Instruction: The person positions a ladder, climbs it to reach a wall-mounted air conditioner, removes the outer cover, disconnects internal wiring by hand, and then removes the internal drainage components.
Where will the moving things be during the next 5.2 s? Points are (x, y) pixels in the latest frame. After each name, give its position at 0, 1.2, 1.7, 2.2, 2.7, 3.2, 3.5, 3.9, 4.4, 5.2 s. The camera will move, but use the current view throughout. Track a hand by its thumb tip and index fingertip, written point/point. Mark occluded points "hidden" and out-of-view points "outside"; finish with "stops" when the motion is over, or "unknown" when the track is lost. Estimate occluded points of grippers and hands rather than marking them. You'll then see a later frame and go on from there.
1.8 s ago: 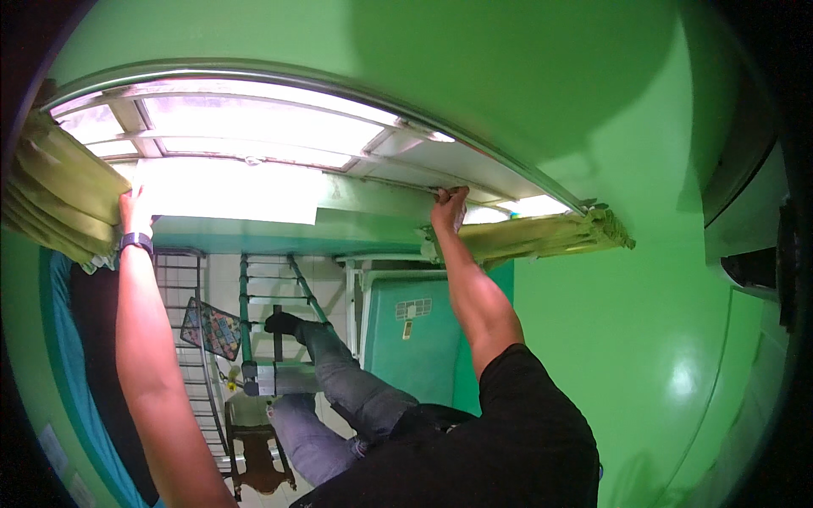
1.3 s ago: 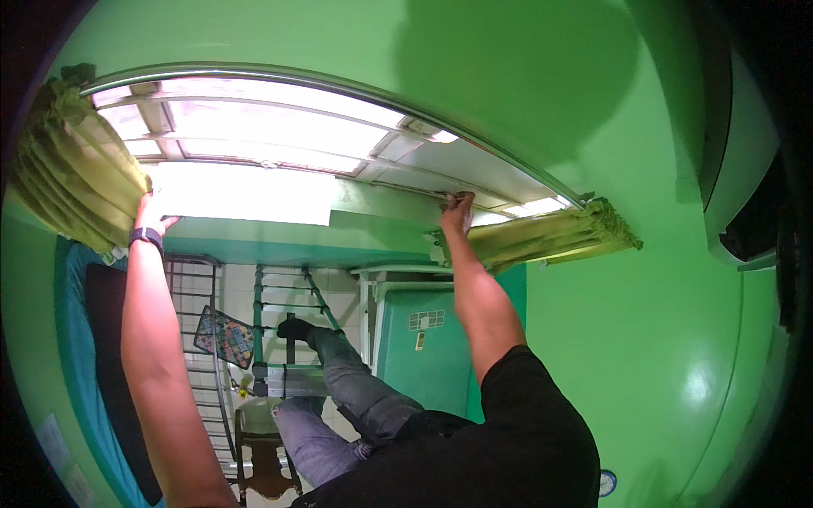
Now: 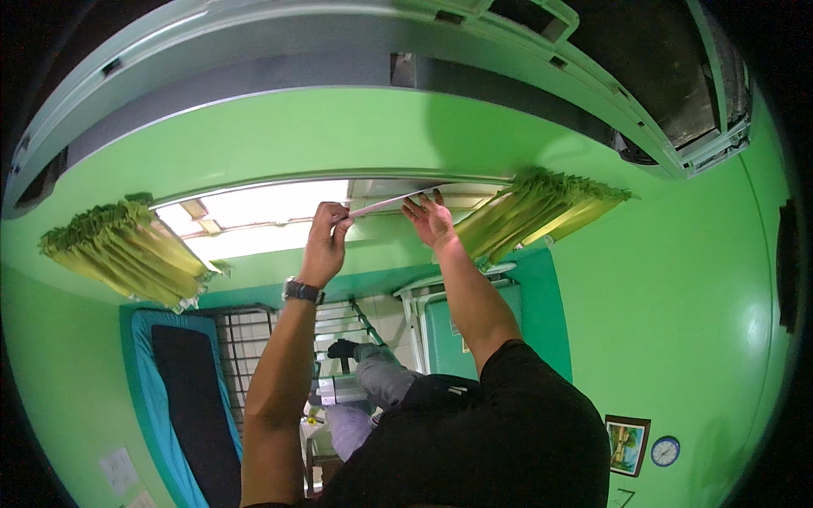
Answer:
white air conditioner cover: (406, 25) (406, 25) outside outside outside outside outside outside outside outside
right hand: (421, 200)/(434, 188) (739, 185)/(748, 155) unknown

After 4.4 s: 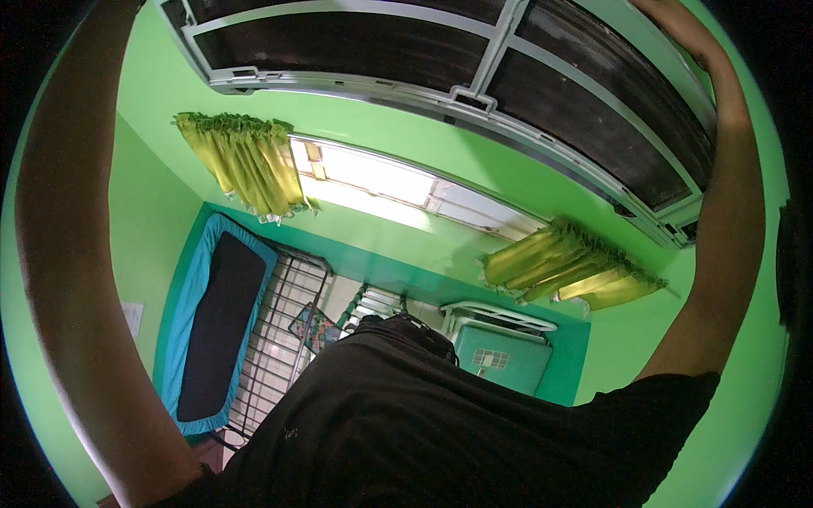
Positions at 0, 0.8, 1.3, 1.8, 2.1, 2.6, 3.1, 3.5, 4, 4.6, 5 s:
white air conditioner cover: (489, 51) (533, 44) (535, 44) (535, 45) (532, 39) (540, 47) (532, 50) (551, 61) (527, 56) stops
left hand: outside outside outside outside outside outside outside outside (603, 47)/(629, 17) (507, 138)/(524, 124) (507, 141)/(520, 131)
right hand: outside/(633, 2) (734, 141)/(729, 140) (742, 162)/(732, 155) (713, 110)/(721, 123) (711, 106)/(719, 123) (733, 172)/(739, 163) (670, 249)/(651, 209) (679, 260)/(652, 227) (676, 264)/(659, 231) (676, 259)/(660, 225) (677, 259)/(661, 224)

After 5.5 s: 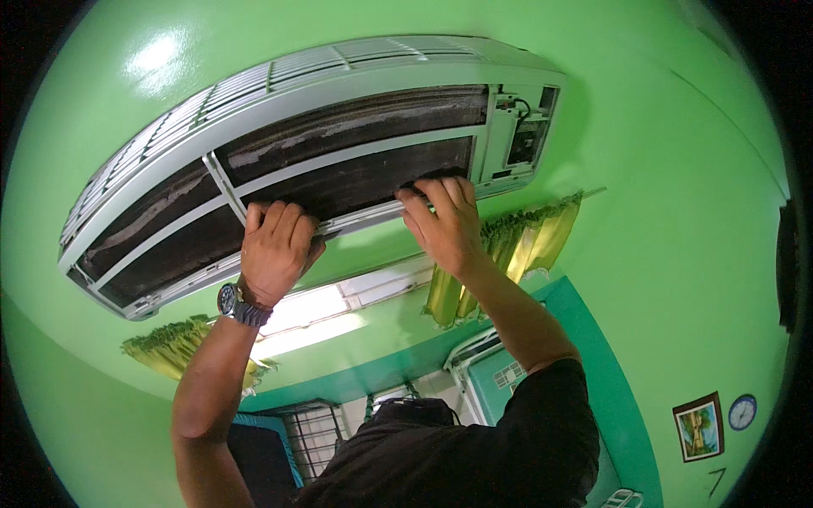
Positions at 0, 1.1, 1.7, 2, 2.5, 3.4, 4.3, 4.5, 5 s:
white air conditioner cover: (305, 152) (285, 167) (261, 190) (272, 191) (235, 189) (326, 355) (395, 348) (406, 348) (427, 345)
left hand: (316, 246)/(310, 227) (254, 201)/(223, 197) (255, 201)/(224, 197) (109, 253)/(63, 265) (62, 259)/(55, 231) (160, 472)/(137, 477) (249, 455)/(192, 453) (268, 451)/(214, 451) (277, 470)/(249, 452)
right hand: (408, 218)/(408, 198) (409, 249)/(416, 220) (414, 256)/(421, 224) (421, 248)/(433, 221) (413, 241)/(424, 217) (412, 330)/(406, 322) (424, 310)/(418, 300) (425, 306)/(422, 296) (436, 296)/(429, 286)

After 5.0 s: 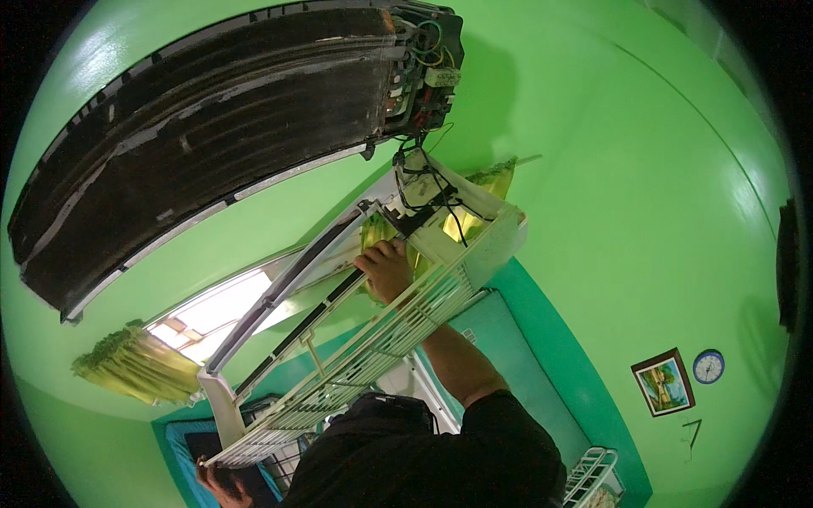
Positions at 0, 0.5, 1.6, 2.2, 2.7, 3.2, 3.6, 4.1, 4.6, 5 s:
white air conditioner cover: (362, 324) (370, 324) (386, 317) (391, 317) (380, 296) (376, 289) (363, 272) (366, 275) (384, 281) (380, 283)
left hand: (237, 476)/(206, 460) (198, 377)/(201, 372) (444, 237)/(434, 226) (436, 227)/(431, 233) (403, 305)/(404, 280) (353, 278)/(359, 272) (304, 244)/(318, 228) (318, 248)/(329, 244) (346, 279)/(351, 276) (343, 275)/(350, 273)
right hand: (366, 271)/(358, 261) (362, 269)/(354, 262) (343, 265)/(340, 258) (342, 270)/(340, 264) (341, 272)/(340, 265) (370, 292)/(374, 288) (445, 267)/(438, 263) (424, 243)/(422, 239) (445, 253)/(454, 244) (447, 256)/(459, 243)

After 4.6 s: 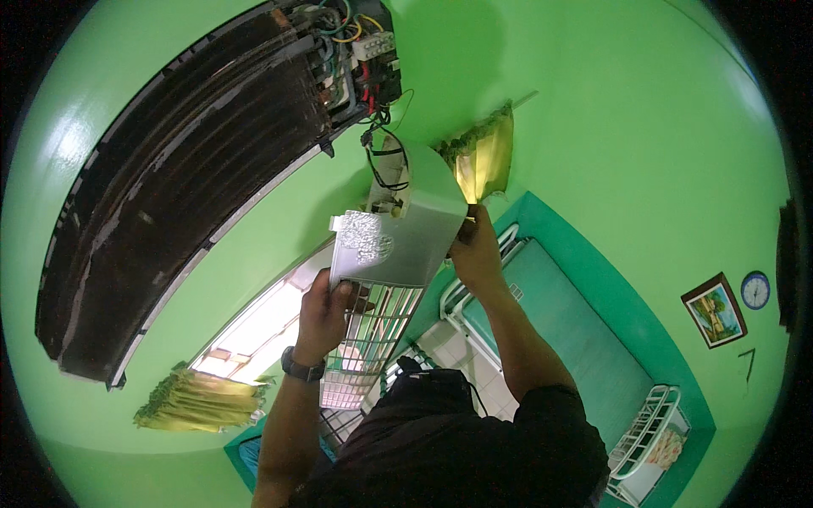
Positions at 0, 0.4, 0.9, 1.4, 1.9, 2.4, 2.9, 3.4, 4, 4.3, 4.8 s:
white air conditioner cover: (387, 273) (382, 277) (376, 291) (364, 301) (375, 306) (374, 307) (372, 305) (366, 308) (365, 311) (368, 310) (376, 310)
black cable with connector: (371, 142) (371, 142) (371, 142) (370, 147) (387, 151) (391, 148) (395, 146) (395, 150) (392, 152) (391, 151) (399, 148)
left hand: (346, 282)/(352, 277) (343, 279)/(350, 274) (339, 290)/(347, 287) (317, 315)/(329, 304) (323, 318)/(332, 314) (323, 320)/(329, 316) (317, 319)/(324, 315) (306, 317)/(315, 312) (301, 322)/(309, 315) (312, 328)/(322, 321) (323, 326)/(331, 320)
right hand: (446, 227)/(455, 214) (447, 231)/(457, 213) (482, 195)/(468, 189) (374, 151)/(371, 146) (392, 151)/(393, 155) (391, 150)/(395, 157) (393, 154)/(394, 159) (398, 154)/(393, 158) (397, 158)/(391, 158) (404, 152)/(392, 152) (398, 153)/(399, 159)

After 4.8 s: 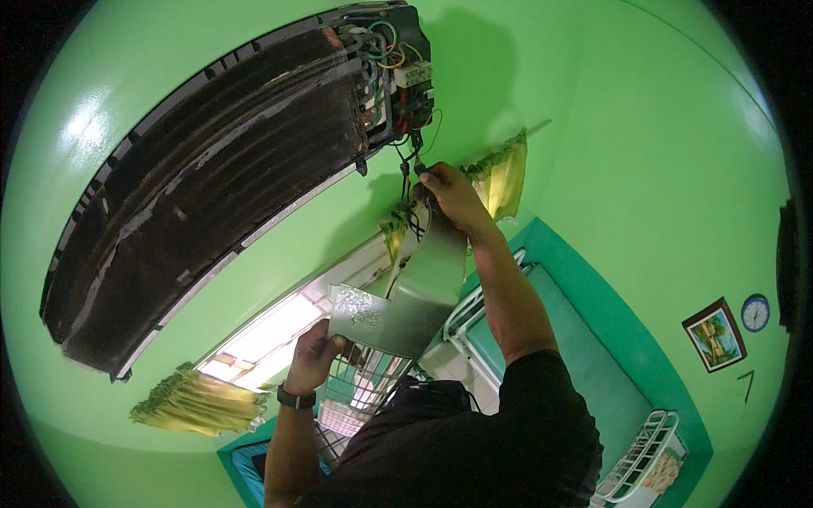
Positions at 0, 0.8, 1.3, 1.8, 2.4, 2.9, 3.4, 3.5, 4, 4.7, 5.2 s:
white air conditioner cover: (394, 324) (407, 323) (418, 303) (427, 290) (445, 275) (425, 275) (433, 279) (431, 278) (419, 273) (423, 290) (423, 289)
left hand: (341, 337)/(349, 331) (362, 352)/(368, 345) (370, 340)/(374, 334) (373, 333)/(378, 323) (412, 199)/(414, 182) (418, 158)/(422, 158) (421, 157)/(424, 157) (421, 159)/(425, 159) (416, 158)/(417, 156) (410, 172)/(414, 172) (412, 172)/(415, 173)
right hand: (420, 177)/(421, 181) (408, 181)/(409, 181) (408, 178)/(411, 180) (422, 176)/(422, 180) (425, 177)/(430, 181) (422, 174)/(429, 178) (429, 176)/(433, 178) (428, 174)/(433, 175) (432, 184)/(436, 187) (408, 184)/(420, 180) (410, 187)/(416, 184)

